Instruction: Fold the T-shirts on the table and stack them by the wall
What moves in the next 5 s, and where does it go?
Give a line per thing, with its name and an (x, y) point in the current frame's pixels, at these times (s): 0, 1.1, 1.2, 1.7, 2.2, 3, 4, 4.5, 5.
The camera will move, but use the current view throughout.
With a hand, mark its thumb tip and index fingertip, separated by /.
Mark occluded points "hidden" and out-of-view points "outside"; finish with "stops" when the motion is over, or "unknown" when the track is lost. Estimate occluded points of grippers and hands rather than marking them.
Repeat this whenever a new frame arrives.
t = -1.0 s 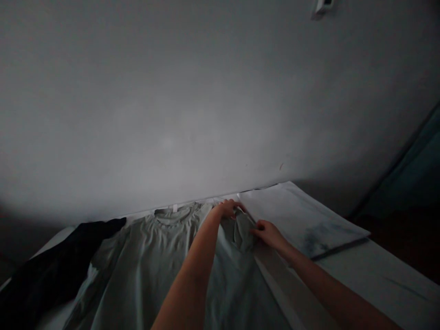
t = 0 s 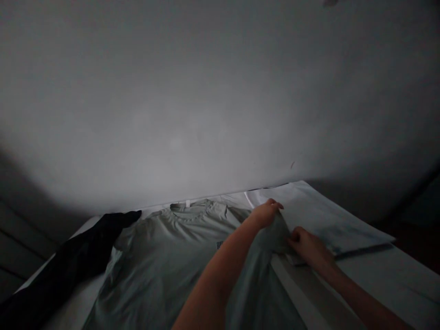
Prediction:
grey-green T-shirt: (186, 266) (192, 265) (193, 265) (193, 262) (191, 263) (193, 264) (198, 264) (198, 254) (196, 257)
left hand: (272, 214)/(280, 209) (145, 217)/(145, 219) (145, 217)/(146, 217) (165, 209)/(166, 209) (161, 200)/(160, 200) (169, 203)/(166, 209) (189, 207)/(191, 204) (241, 210)/(240, 202) (244, 209)/(240, 199)
right hand: (287, 235)/(293, 239) (241, 200)/(242, 202) (242, 199)/(241, 201) (209, 202)/(210, 202) (214, 192)/(217, 194) (209, 198)/(211, 199) (247, 203)/(246, 200) (275, 216)/(280, 209) (280, 222)/(290, 216)

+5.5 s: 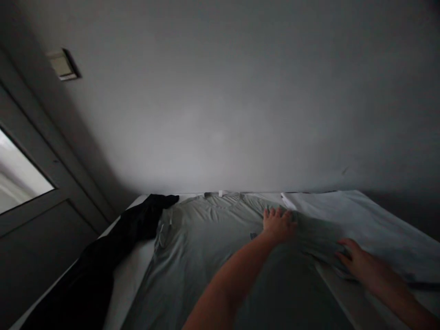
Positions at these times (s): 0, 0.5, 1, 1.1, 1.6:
grey-green T-shirt: (223, 261) (208, 266) (209, 258) (208, 256) (213, 261)
black garment: (96, 266) (88, 262) (94, 257) (97, 262) (94, 249)
left hand: (297, 224)/(289, 213) (153, 220)/(147, 207) (123, 221)/(126, 209) (123, 227)/(127, 212) (168, 214)/(165, 211)
right hand: (335, 250)/(332, 242) (207, 232)/(203, 236) (163, 223)/(166, 224) (154, 228)/(165, 222) (157, 236)/(154, 232)

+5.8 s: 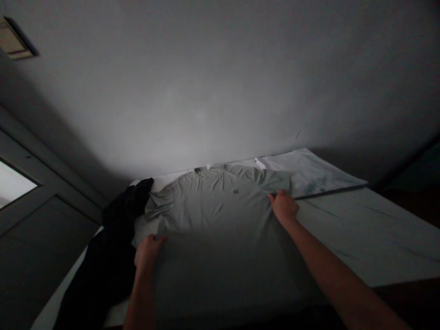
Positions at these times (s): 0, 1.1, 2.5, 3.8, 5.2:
grey-green T-shirt: (220, 229) (220, 229) (214, 210) (214, 209) (218, 209)
left hand: (164, 235)/(157, 239) (208, 232)/(211, 218) (201, 182)/(204, 176) (179, 183)/(181, 177) (204, 175)/(203, 169)
right hand: (272, 193)/(281, 195) (242, 295)/(225, 265) (219, 183)/(214, 177) (245, 166)/(243, 164) (212, 176)/(214, 169)

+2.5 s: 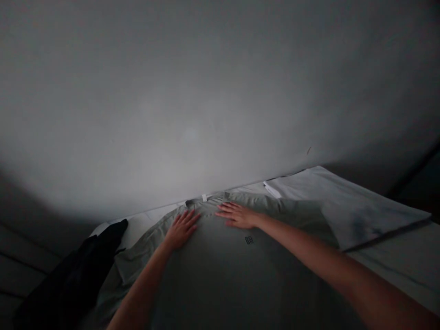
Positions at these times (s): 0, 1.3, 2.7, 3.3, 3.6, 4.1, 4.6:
grey-green T-shirt: (220, 275) (219, 269) (225, 271) (229, 321) outside outside outside
left hand: (197, 227)/(200, 215) (164, 229)/(167, 218) (200, 215)/(199, 205) outside/(172, 301) outside/(198, 296) outside outside
right hand: (223, 227)/(215, 216) (255, 196)/(250, 192) (211, 217)/(213, 203) (288, 273)/(283, 246) (250, 288)/(249, 260) outside outside

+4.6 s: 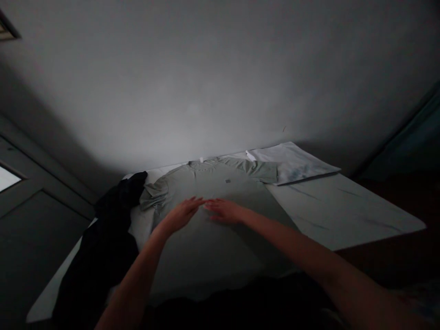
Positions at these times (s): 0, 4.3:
grey-green T-shirt: (210, 220) (220, 203)
right hand: (212, 219)/(206, 207) (182, 170)/(175, 174)

